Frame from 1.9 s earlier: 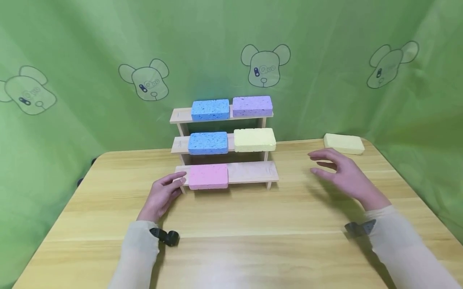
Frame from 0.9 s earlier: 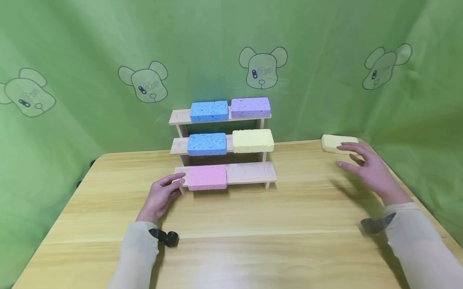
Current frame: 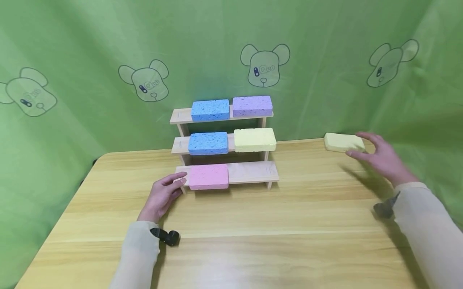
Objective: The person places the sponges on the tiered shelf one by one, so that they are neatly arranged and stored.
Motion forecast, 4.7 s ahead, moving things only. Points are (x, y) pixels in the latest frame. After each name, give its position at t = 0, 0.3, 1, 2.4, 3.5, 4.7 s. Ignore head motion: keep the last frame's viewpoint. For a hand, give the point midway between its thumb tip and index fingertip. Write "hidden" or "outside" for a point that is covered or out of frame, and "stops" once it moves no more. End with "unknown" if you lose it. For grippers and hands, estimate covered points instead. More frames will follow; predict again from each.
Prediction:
pale yellow sponge: (344, 143) (344, 143) (345, 142) (343, 145) (349, 153) (328, 164)
right hand: (362, 141) (360, 139) (359, 145) (365, 147) (370, 155) (352, 164)

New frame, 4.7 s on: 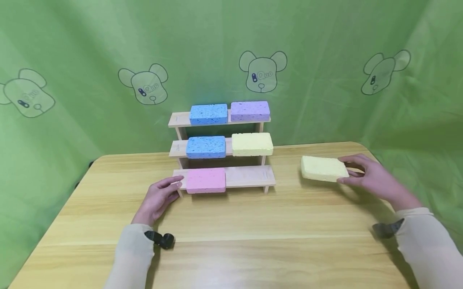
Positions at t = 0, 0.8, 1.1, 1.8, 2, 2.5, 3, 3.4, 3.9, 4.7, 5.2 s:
pale yellow sponge: (324, 169) (320, 172) (317, 173) (308, 174) (307, 175) (303, 176) (298, 177) (287, 180) (276, 182) (260, 178) (253, 175)
right hand: (347, 169) (345, 173) (340, 174) (334, 175) (331, 175) (328, 176) (323, 177) (313, 178) (302, 180) (286, 177) (279, 174)

